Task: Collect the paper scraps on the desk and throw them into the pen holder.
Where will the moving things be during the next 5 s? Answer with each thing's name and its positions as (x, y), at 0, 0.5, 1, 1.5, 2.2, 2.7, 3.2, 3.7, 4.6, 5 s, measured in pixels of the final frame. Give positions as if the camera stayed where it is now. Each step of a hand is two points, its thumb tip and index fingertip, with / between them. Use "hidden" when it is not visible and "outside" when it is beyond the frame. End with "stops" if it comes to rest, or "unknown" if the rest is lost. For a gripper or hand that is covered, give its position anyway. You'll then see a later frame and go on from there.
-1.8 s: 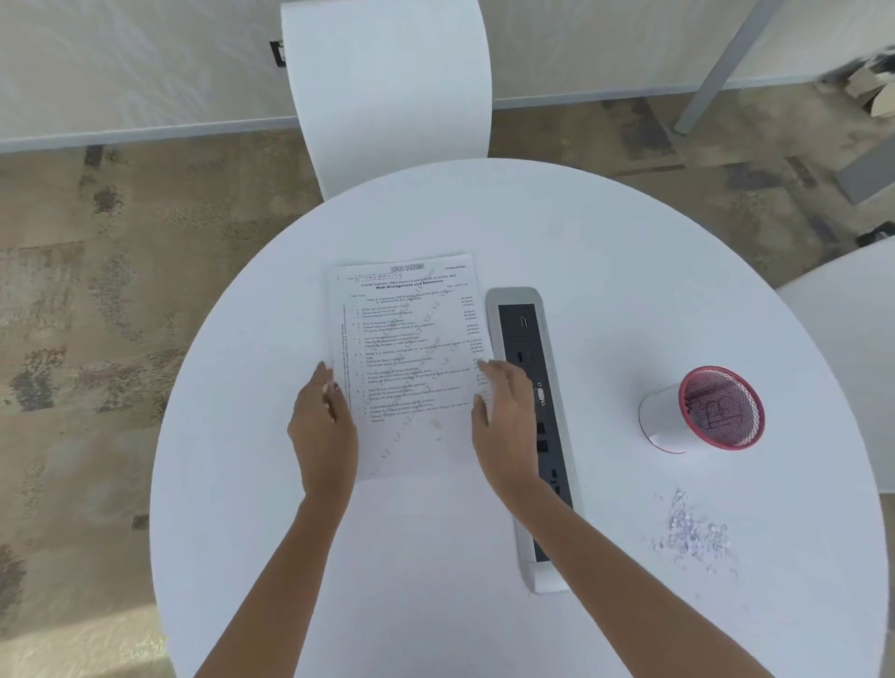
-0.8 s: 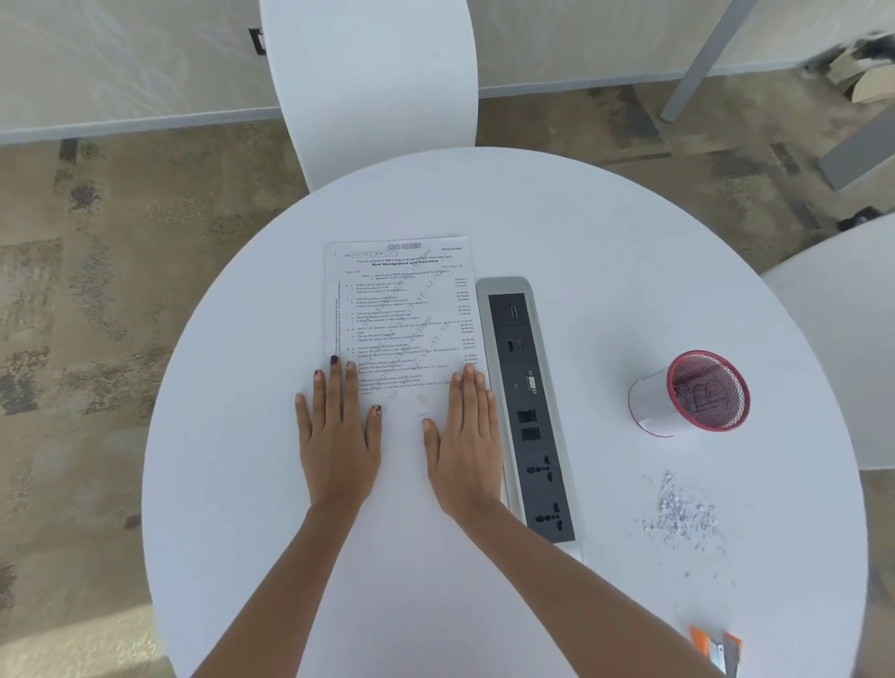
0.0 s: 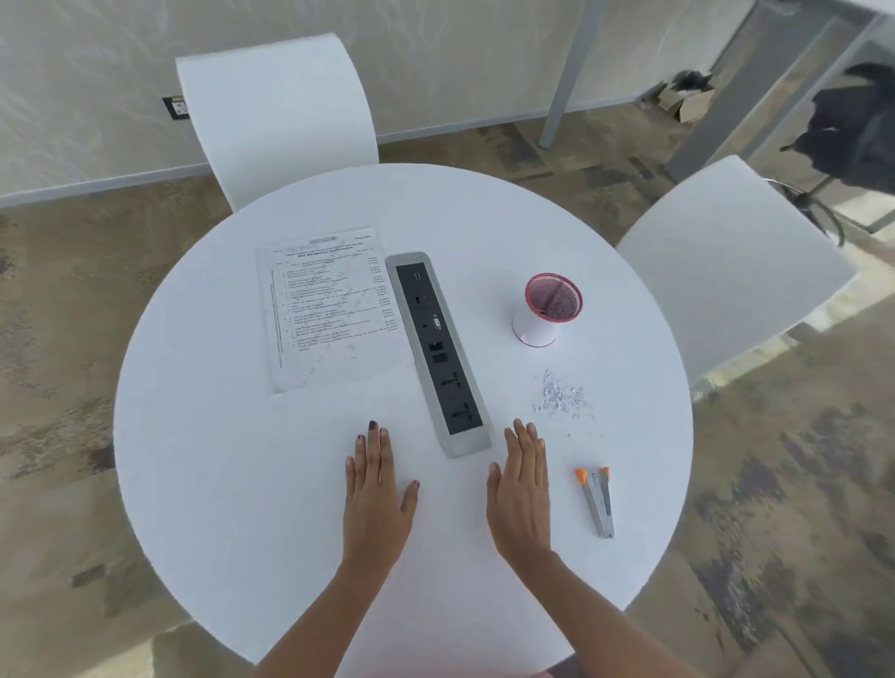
small white paper scraps: (562, 398) (562, 398) (562, 398) (567, 389) (559, 391) (556, 393) (548, 402) (539, 412) (573, 289) (555, 413)
left hand: (409, 480)/(379, 432) (432, 488)/(405, 455) (431, 489)/(404, 454) (428, 494)/(403, 454) (427, 495)/(404, 455) (426, 494)/(404, 454) (428, 494)/(405, 455) (427, 492)/(404, 454) (412, 458)/(395, 422) (409, 458)/(394, 421)
right hand: (503, 463)/(510, 435) (518, 497)/(548, 468) (525, 436)/(563, 421) (523, 416)/(562, 400) (538, 403)/(588, 401) (577, 383)/(598, 363) (553, 425)/(543, 377) (562, 413)/(552, 414) (590, 293)/(570, 287) (591, 311)/(579, 303)

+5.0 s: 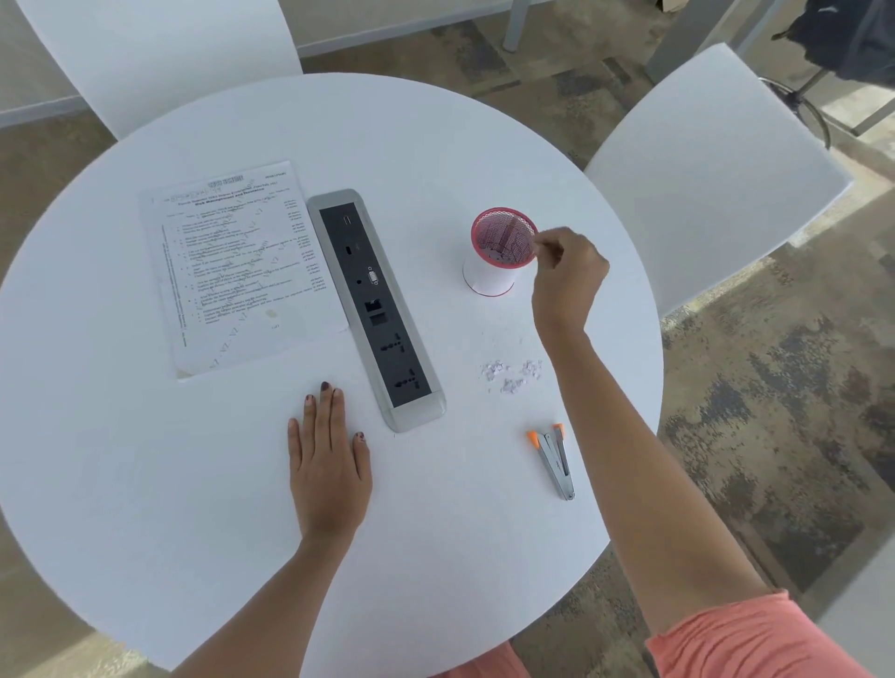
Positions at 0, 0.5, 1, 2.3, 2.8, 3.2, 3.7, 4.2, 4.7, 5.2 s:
small white paper scraps: (510, 375) hidden hidden hidden hidden (492, 388) (525, 231) (504, 237) (483, 400) (489, 388)
right hand: (549, 254)/(535, 244) (481, 362)/(515, 338) (461, 358)/(480, 321) (486, 394)/(469, 345) (505, 448)/(479, 414) (501, 365)/(501, 353) (526, 230)/(526, 223) (533, 240)/(513, 227) (509, 315)/(493, 294) (452, 443)/(497, 412)

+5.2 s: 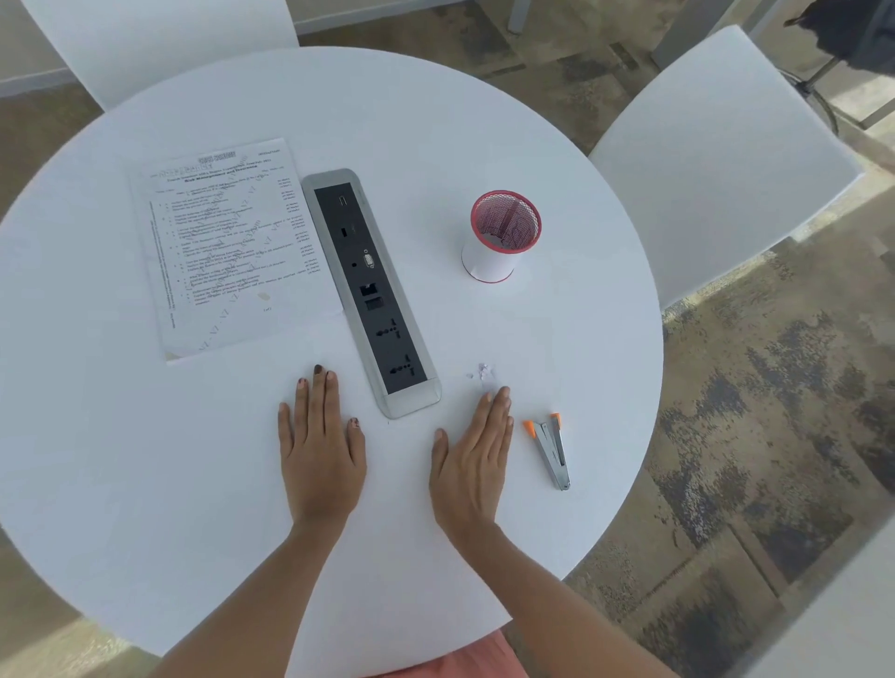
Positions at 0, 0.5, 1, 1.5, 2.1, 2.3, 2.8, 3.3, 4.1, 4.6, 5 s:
small white paper scraps: (485, 376) (490, 364) (494, 351) (499, 337) (524, 207) (475, 415) (475, 415) (473, 399) (470, 378) (483, 374) (484, 376)
right hand: (447, 430)/(493, 400) (481, 412)/(461, 370) (496, 463)/(472, 435) (509, 332)/(498, 318) (552, 217)/(527, 203) (527, 263)/(504, 232) (411, 507)/(381, 471) (450, 405)/(468, 367) (502, 324)/(498, 280) (517, 424)/(505, 358) (465, 405)/(507, 382)

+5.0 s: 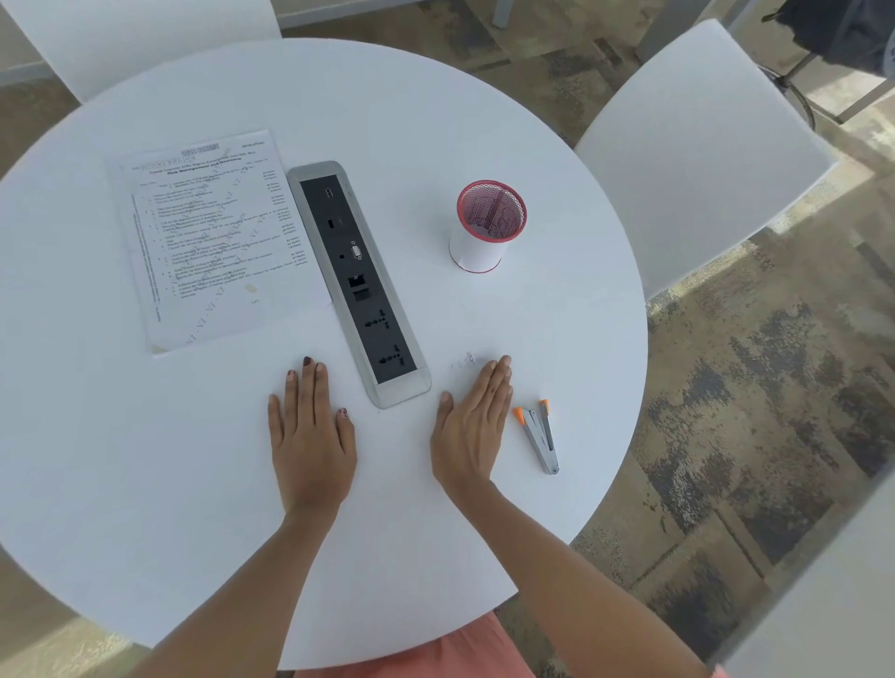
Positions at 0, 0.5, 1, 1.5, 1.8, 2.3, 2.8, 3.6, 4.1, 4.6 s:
small white paper scraps: (473, 365) (476, 367) (480, 370) (484, 373) (510, 245) (469, 401) hidden hidden hidden hidden
right hand: (454, 394)/(496, 370) (469, 410)/(453, 372) (499, 421)/(473, 409) (486, 358)/(491, 355) (518, 237)/(520, 227) (532, 270)/(518, 248) (505, 434)/(473, 392) (474, 444)/(460, 385) (495, 494)/(462, 465) (481, 423)/(465, 417)

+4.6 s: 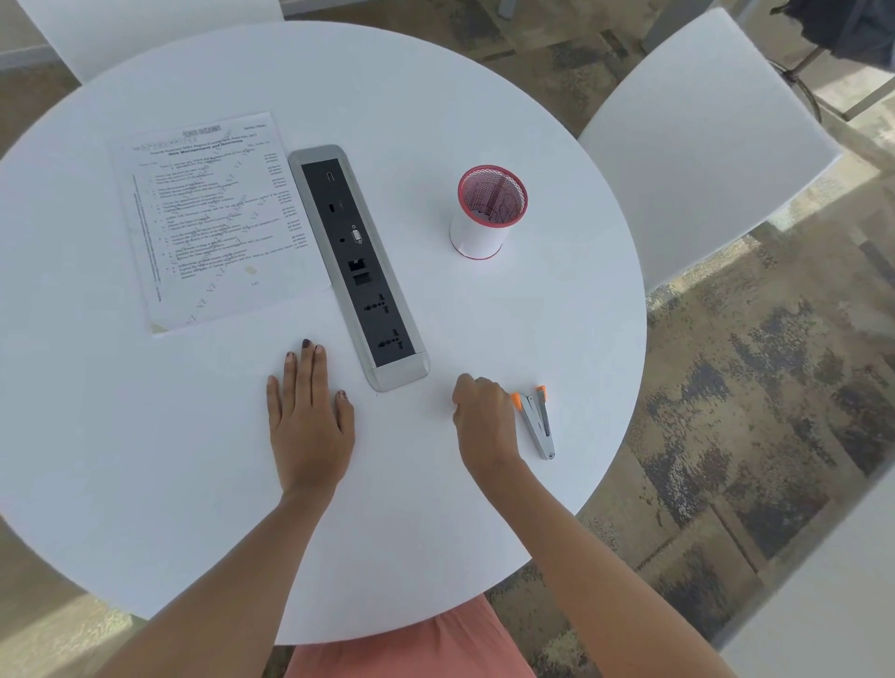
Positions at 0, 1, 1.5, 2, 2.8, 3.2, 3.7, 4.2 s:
small white paper scraps: hidden (503, 201) hidden hidden hidden hidden (489, 320) (506, 179)
right hand: (479, 407)/(462, 401) (520, 202)/(518, 190) (524, 213)/(508, 198) (488, 395)/(468, 397) (470, 392)/(469, 397) (483, 398)/(482, 392) (501, 318)/(501, 306) (532, 193)/(505, 179)

